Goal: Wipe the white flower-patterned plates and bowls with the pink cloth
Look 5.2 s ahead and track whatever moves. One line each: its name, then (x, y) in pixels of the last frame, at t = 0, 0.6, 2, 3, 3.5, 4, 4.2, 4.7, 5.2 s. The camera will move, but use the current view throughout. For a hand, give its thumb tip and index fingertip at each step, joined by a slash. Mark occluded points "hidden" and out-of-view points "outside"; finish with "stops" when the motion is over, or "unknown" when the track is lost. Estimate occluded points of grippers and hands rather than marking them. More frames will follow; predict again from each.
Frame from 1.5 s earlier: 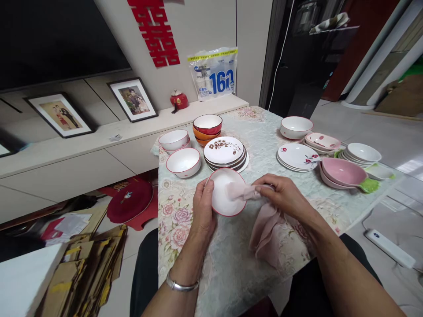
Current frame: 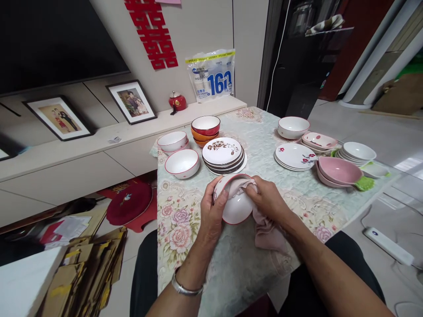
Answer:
white flower-patterned bowl with red rim: (235, 199) (234, 201) (231, 196) (233, 196) (234, 199) (230, 196) (231, 200) (239, 195) (252, 194)
pink cloth: (264, 225) (265, 231) (262, 225) (261, 222) (264, 226) (264, 225) (264, 229) (267, 223) (273, 221)
left hand: (226, 190)/(222, 177) (232, 195)/(224, 177) (220, 188)/(211, 177) (225, 191)/(215, 177) (232, 194)/(220, 177) (224, 189)/(215, 175) (230, 192)/(220, 176) (227, 188)/(217, 176) (247, 218)/(246, 215)
right hand: (248, 185)/(247, 187) (247, 187)/(242, 178) (244, 186)/(240, 186) (248, 186)/(241, 180) (247, 187)/(241, 174) (246, 189)/(240, 179) (246, 190)/(239, 177) (253, 189)/(243, 173) (258, 183)/(249, 173)

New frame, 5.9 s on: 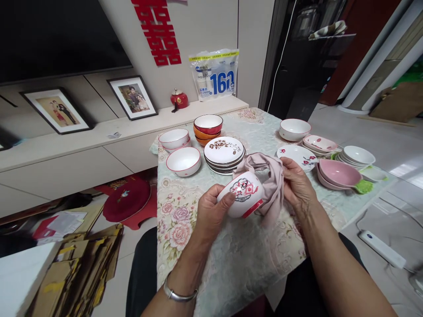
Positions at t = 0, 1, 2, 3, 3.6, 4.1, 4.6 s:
white flower-patterned bowl with red rim: (243, 195) (248, 199) (253, 202) (251, 197) (241, 202) (253, 197) (240, 202)
pink cloth: hidden (270, 208) (270, 190) (268, 181) (242, 188) (270, 185) (239, 193)
left hand: (234, 193)/(231, 198) (241, 193)/(235, 204) (241, 196)/(235, 206) (238, 196)/(239, 200) (243, 200)/(242, 205) stops

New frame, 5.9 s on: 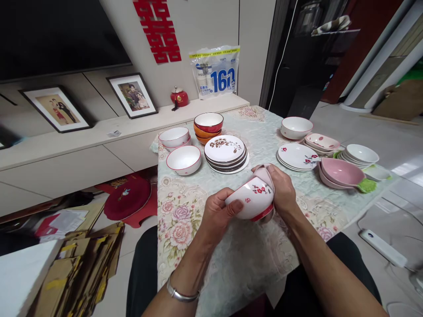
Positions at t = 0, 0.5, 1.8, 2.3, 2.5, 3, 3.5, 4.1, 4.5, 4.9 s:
white flower-patterned bowl with red rim: (252, 199) (231, 187) (250, 196) (241, 203) (254, 204) (256, 205) (248, 206) (260, 202) (253, 208) (256, 203)
pink cloth: (265, 176) (240, 176) (266, 186) (250, 193) (273, 203) (281, 208) (264, 203) (288, 211) (274, 213) (282, 213)
left hand: (243, 201)/(240, 205) (229, 188)/(230, 186) (246, 203)/(242, 205) (248, 203)/(243, 208) (248, 205)/(243, 208) (245, 205)/(241, 210) (256, 211)/(250, 215) (244, 204)/(241, 206) (254, 209)/(244, 215) (249, 206)/(242, 209)
right hand: (266, 167)/(253, 173) (246, 189)/(241, 168) (263, 171)/(253, 167) (247, 191)/(244, 188) (262, 175)/(255, 179) (261, 168)/(260, 176) (253, 181)/(249, 183) (266, 168)/(260, 174) (256, 175)/(251, 179) (264, 168)/(256, 174)

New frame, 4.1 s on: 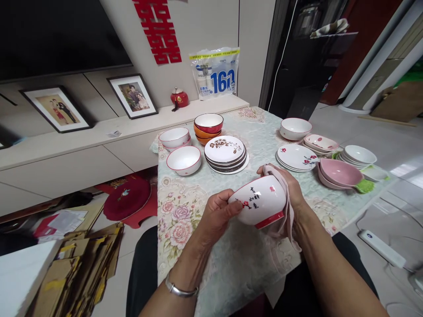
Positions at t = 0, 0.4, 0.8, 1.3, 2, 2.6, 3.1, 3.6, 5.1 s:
white flower-patterned bowl with red rim: (259, 203) (252, 208) (256, 203) (241, 202) (234, 190) (227, 184) (228, 183) (227, 184) (234, 186)
pink cloth: (287, 211) (274, 212) (281, 213) (244, 188) (245, 170) (240, 175) (246, 176) (243, 179) (248, 198)
left hand: (243, 204)/(241, 206) (253, 209)/(243, 215) (248, 206)/(242, 209) (247, 202)/(238, 209) (235, 190)/(235, 187) (225, 185)/(227, 183) (217, 180)/(221, 172) (215, 180)/(219, 173) (230, 187)/(231, 188)
right hand: (265, 169)/(260, 175) (255, 175)/(251, 179) (264, 169)/(256, 174) (247, 187)/(240, 174) (245, 191)/(239, 173) (238, 198)/(237, 195) (247, 187)/(244, 178) (246, 186)/(241, 186) (254, 179)/(250, 179)

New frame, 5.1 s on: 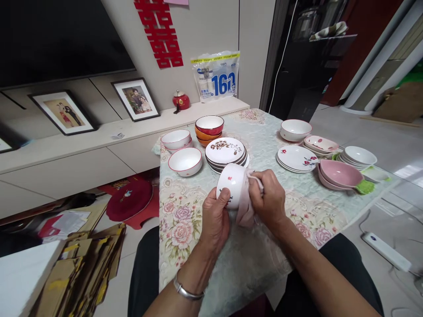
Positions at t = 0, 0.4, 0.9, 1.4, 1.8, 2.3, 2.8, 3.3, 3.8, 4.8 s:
white flower-patterned bowl with red rim: (233, 187) (240, 193) (259, 201) (259, 205) (247, 211) (255, 200) (256, 206) (243, 205) (236, 192) (245, 189)
pink cloth: (247, 198) (253, 198) (284, 215) (291, 214) (266, 224) (288, 218) (283, 215) (261, 219) (249, 202) (257, 203)
left hand: (229, 188)/(231, 188) (242, 198)/(242, 198) (250, 208)/(246, 211) (245, 206)/(244, 207) (260, 216)/(252, 219) (235, 201)/(240, 189) (248, 208)/(241, 210) (257, 213)/(250, 218) (242, 196)/(236, 198) (242, 199)/(237, 201)
right hand: (254, 180)/(250, 180) (257, 182)/(252, 180) (268, 166)/(258, 174) (265, 166)/(261, 179) (248, 192)/(248, 199) (268, 164)/(260, 175) (262, 170)/(259, 180) (248, 184)/(248, 198) (244, 188)/(239, 169) (265, 165)/(252, 164)

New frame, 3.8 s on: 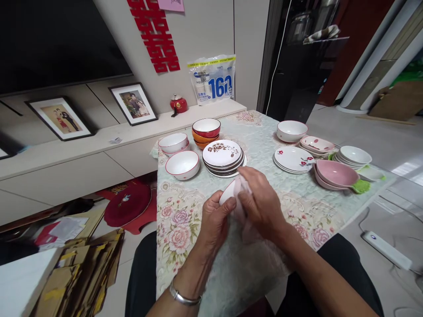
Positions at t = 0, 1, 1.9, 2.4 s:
white flower-patterned bowl with red rim: (233, 195) (241, 191) (241, 194) (243, 184)
pink cloth: (245, 204) (254, 205) (269, 210) (265, 202)
left hand: (238, 199)/(233, 200) (238, 202)/(233, 204) (256, 218)/(248, 223) (248, 204)/(224, 177)
right hand: (240, 190)/(235, 172) (261, 167)/(248, 166) (251, 189)/(247, 174) (256, 180)/(254, 167)

